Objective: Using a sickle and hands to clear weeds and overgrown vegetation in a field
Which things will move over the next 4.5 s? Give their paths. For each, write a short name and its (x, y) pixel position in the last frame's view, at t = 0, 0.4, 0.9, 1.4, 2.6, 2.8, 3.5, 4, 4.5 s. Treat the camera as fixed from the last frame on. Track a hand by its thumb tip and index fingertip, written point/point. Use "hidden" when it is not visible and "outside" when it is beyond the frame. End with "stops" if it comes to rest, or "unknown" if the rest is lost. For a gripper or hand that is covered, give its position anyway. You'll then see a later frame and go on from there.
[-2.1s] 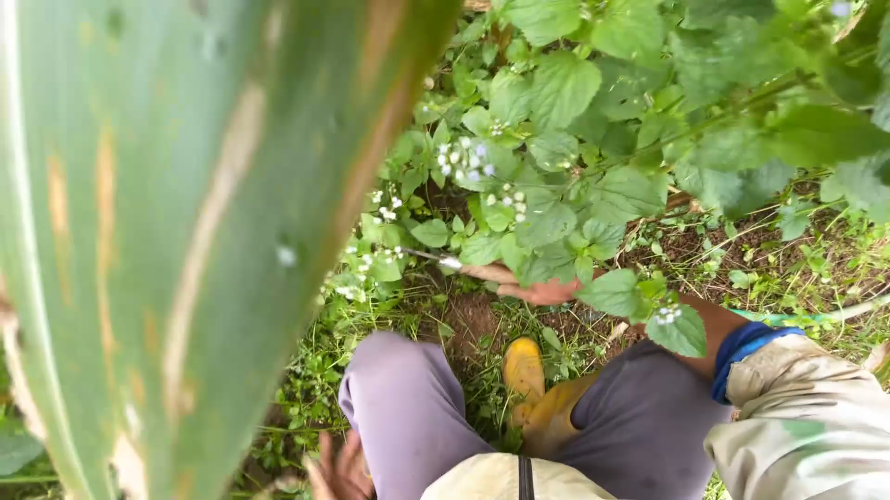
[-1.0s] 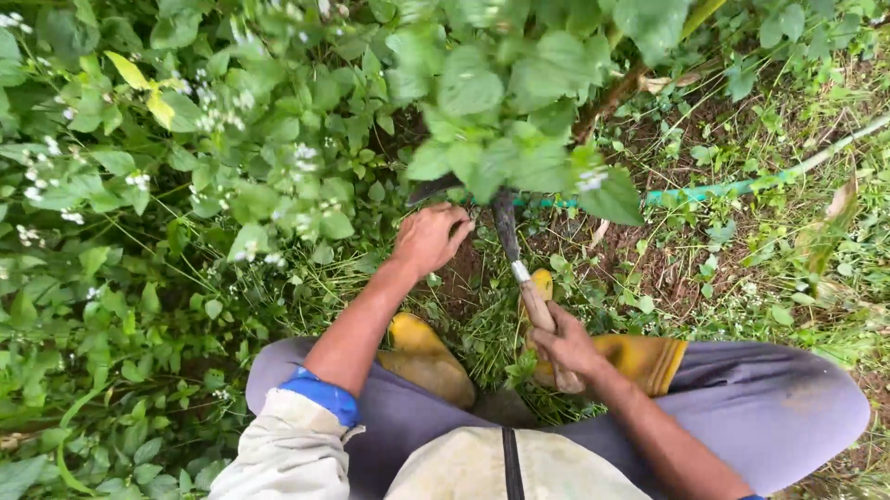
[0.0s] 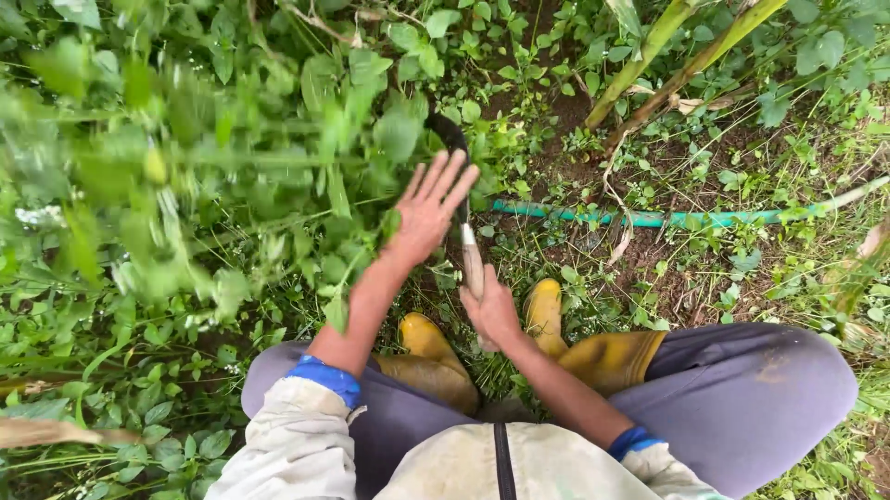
sickle with wooden handle: (464, 225) (534, 225) (563, 220) (526, 232) (526, 258) (437, 300) (455, 293) (454, 268) (414, 300)
bunch of leafy flowering weeds: (285, 187) (325, 200) (319, 201) (322, 188) (272, 200) (273, 203) (252, 240) (249, 279) (281, 290)
left hand: (444, 212)/(476, 170) (433, 220)/(431, 173) (418, 213)/(432, 185) (404, 212)/(420, 191) (364, 223)/(372, 225) (367, 228)/(369, 233) (345, 279)/(353, 275) (339, 325)/(357, 308) (374, 331)/(393, 309)
right hand: (464, 290)/(472, 278) (497, 286)/(506, 286) (518, 277)/(524, 274) (499, 295)/(504, 292) (488, 318)/(489, 315) (440, 367)/(448, 361) (458, 361)/(465, 352) (451, 334)/(455, 324) (419, 359)/(422, 349)

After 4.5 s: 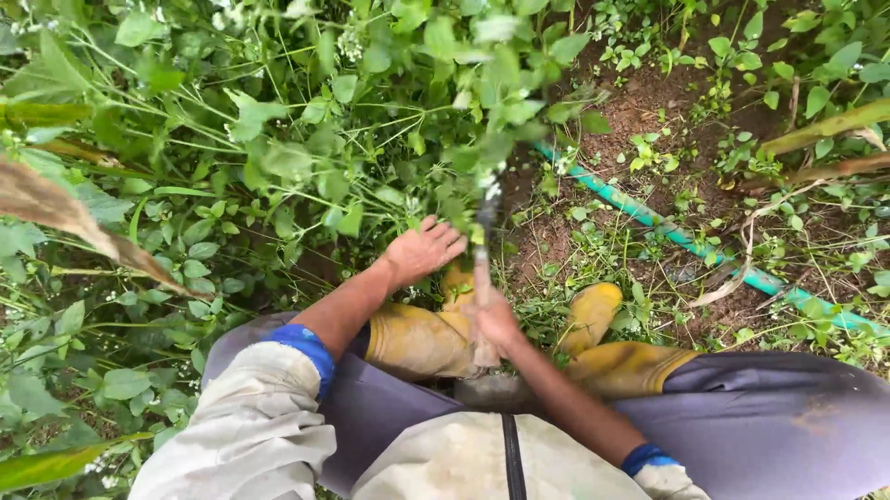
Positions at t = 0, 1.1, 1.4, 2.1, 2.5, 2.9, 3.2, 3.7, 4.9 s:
sickle with wooden handle: (481, 243) (516, 261) (477, 296) (524, 244) (477, 245) (451, 290) (456, 293) (469, 293) (478, 248)
bunch of leafy flowering weeds: (362, 174) (342, 172) (335, 162) (289, 176) (286, 200) (302, 204) (314, 209) (338, 190) (375, 120)
left hand: (432, 255)/(460, 243) (405, 219)/(405, 221) (393, 209)/(392, 214) (334, 243)/(333, 245) (334, 250)/(340, 250) (363, 240)/(397, 221) (359, 254)/(369, 251) (375, 224)/(366, 221) (351, 131)/(351, 131)
right hand: (461, 302)/(467, 294) (482, 329)/(486, 324) (463, 354)/(467, 349) (492, 312)/(499, 301) (455, 311)/(465, 309) (477, 371)/(470, 356) (477, 377)/(472, 360) (494, 362)/(499, 356) (474, 317)/(476, 322)

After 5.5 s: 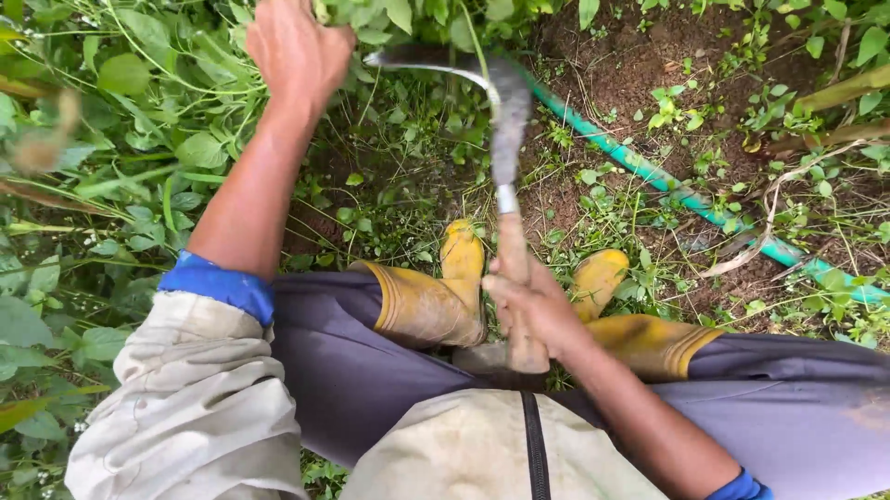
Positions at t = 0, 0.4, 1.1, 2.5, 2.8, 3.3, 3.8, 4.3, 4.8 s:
sickle with wooden handle: (505, 181) (627, 202) (563, 191) (622, 206) (600, 197) (590, 205) (589, 257) (524, 249) (535, 254)
bunch of leafy flowering weeds: (341, 21) (386, 111) (405, 165) (452, 192) (437, 202) (439, 191) (431, 142) (425, 170) (426, 173)
left hand: (319, 38)/(315, 30) (386, 143)/(383, 142) (437, 184)/(438, 177) (471, 217)/(493, 178) (452, 235)/(464, 160) (447, 210)/(440, 201) (448, 153)/(446, 150) (446, 178)/(442, 180) (451, 186)/(448, 188)
right hand: (484, 280)/(486, 272) (564, 262)/(571, 262) (531, 262)/(538, 258) (563, 261)/(570, 263) (553, 264)/(563, 264) (551, 268)/(561, 274) (554, 291)/(568, 289) (525, 302)/(529, 293) (522, 308)/(535, 289)

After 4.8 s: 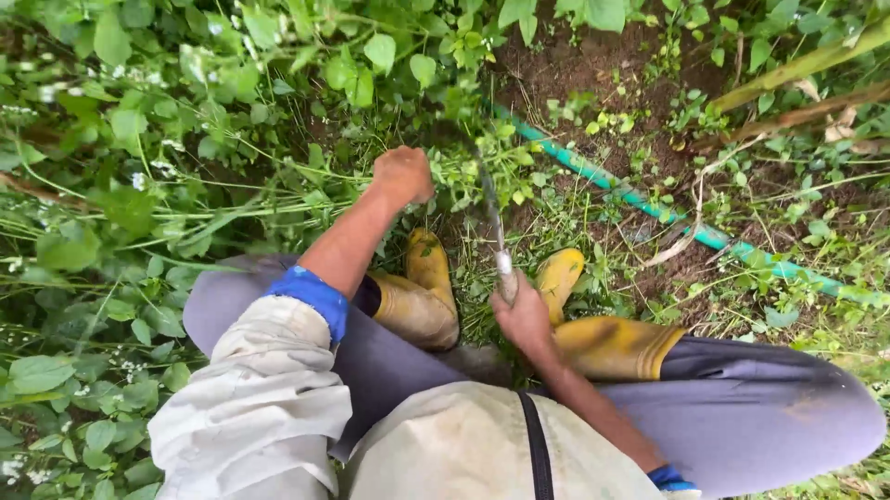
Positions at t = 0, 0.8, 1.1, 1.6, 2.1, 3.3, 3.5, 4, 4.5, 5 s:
sickle with wooden handle: (501, 247) (497, 258) (555, 233) (612, 237) (521, 240) (524, 249) (524, 246) (604, 219) (742, 191) (673, 185)
bunch of leafy flowering weeds: (389, 174) (385, 56) (463, 61) (506, 98) (444, 145) (513, 194) stops
small tuft of green weeds: hidden hidden hidden hidden hidden (428, 89) (489, 122) (450, 166) hidden hidden
left hand: (415, 188)/(411, 190) (426, 70)/(376, 67) outside/(370, 39) (464, 84)/(424, 114) (401, 119)/(397, 133) (472, 99)/(440, 114) (507, 158)/(477, 141) (463, 247)/(470, 213) (644, 119)/(646, 98) (611, 81)/(621, 56)
right hand: (492, 301)/(503, 281) (486, 310)/(491, 316) (518, 279)/(520, 281) (553, 270)/(556, 275) (503, 289)/(510, 282) (497, 297)/(496, 302) (499, 290)/(502, 288) (549, 258)/(565, 254) (654, 221)/(686, 223) (598, 212)/(613, 216)

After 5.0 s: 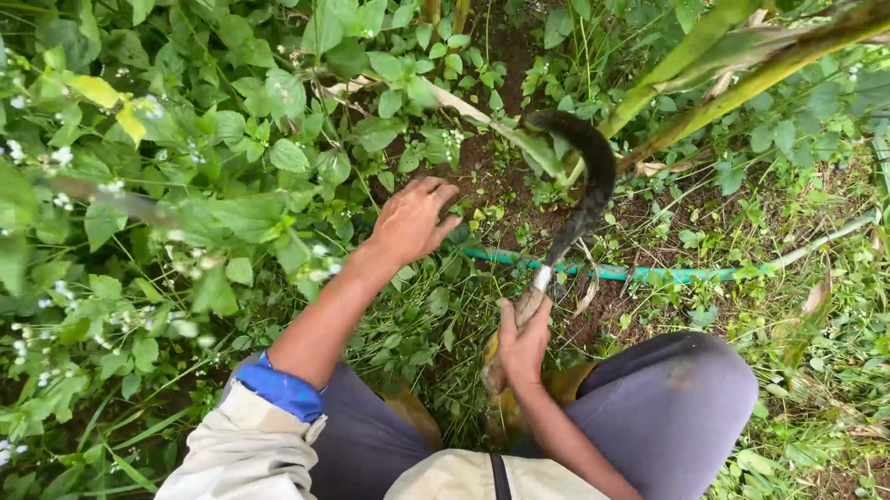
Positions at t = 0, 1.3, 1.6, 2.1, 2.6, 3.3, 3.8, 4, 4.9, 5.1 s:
sickle with wooden handle: (549, 264) (413, 242) (340, 265) (416, 258) (356, 268) (388, 248) (416, 309) (412, 303) (361, 312) (359, 252)
bunch of long-stemmed weeds: (264, 194) (264, 194) (131, 234) (196, 278) (193, 299) (218, 301) (222, 330) (231, 353) (203, 380) (204, 384)
dry corn leaf: (480, 118) (375, 197) (294, 178) (309, 206) (322, 244) (348, 197) (353, 205) (354, 226) (316, 254) (304, 266)
left hand: (454, 218)/(455, 194) (349, 249)/(344, 217) (321, 239)/(328, 207) (327, 271)/(296, 226) (310, 261)/(289, 203) (287, 261)/(288, 266) (307, 286)/(304, 285) (316, 319)/(316, 324) (288, 352)/(291, 349) (292, 360)/(296, 355)
right hand: (501, 308)/(516, 305) (394, 289)/(395, 289) (348, 308)/(356, 301) (387, 305)/(392, 296) (377, 311)/(381, 297) (396, 294)/(402, 287) (421, 360)/(433, 350) (421, 355)/(430, 346) (380, 375)/(385, 366) (363, 332)/(368, 321)

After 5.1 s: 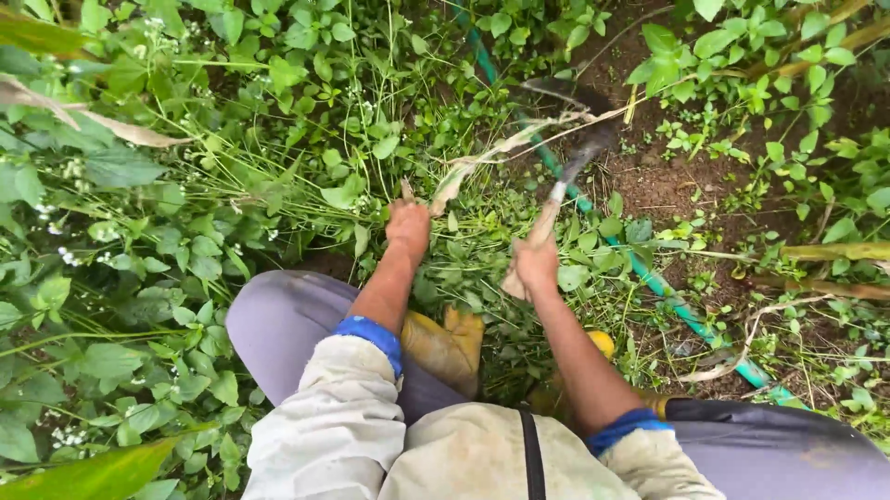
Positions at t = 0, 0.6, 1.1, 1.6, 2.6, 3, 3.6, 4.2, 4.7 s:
sickle with wooden handle: (563, 183) (497, 217) (481, 243) (480, 256) (519, 175) (496, 225) (436, 222) (465, 256) (449, 224)
bunch of long-stemmed weeds: (341, 197) (345, 201) (350, 197) (359, 192) (337, 173) (294, 175) (295, 168) (289, 180) (286, 201)
dry corn leaf: (480, 160) (452, 181) (461, 171) (490, 215) (464, 185) (434, 156) (450, 202) (434, 166) (397, 170)
left hand: (414, 230)/(417, 229) (415, 231)/(421, 226) (419, 225)/(435, 205) (421, 225)/(461, 192) (399, 193)/(401, 196) (362, 208)/(350, 209) (375, 181)/(408, 136) (361, 214)/(350, 196) (354, 227)/(359, 196)
right hand: (512, 253)/(520, 247) (505, 275)/(507, 270) (494, 308)/(494, 302) (483, 330)/(487, 323) (503, 252)/(510, 241) (499, 291)/(499, 286) (438, 304)/(452, 278) (480, 320)/(478, 311) (468, 291)/(470, 276)

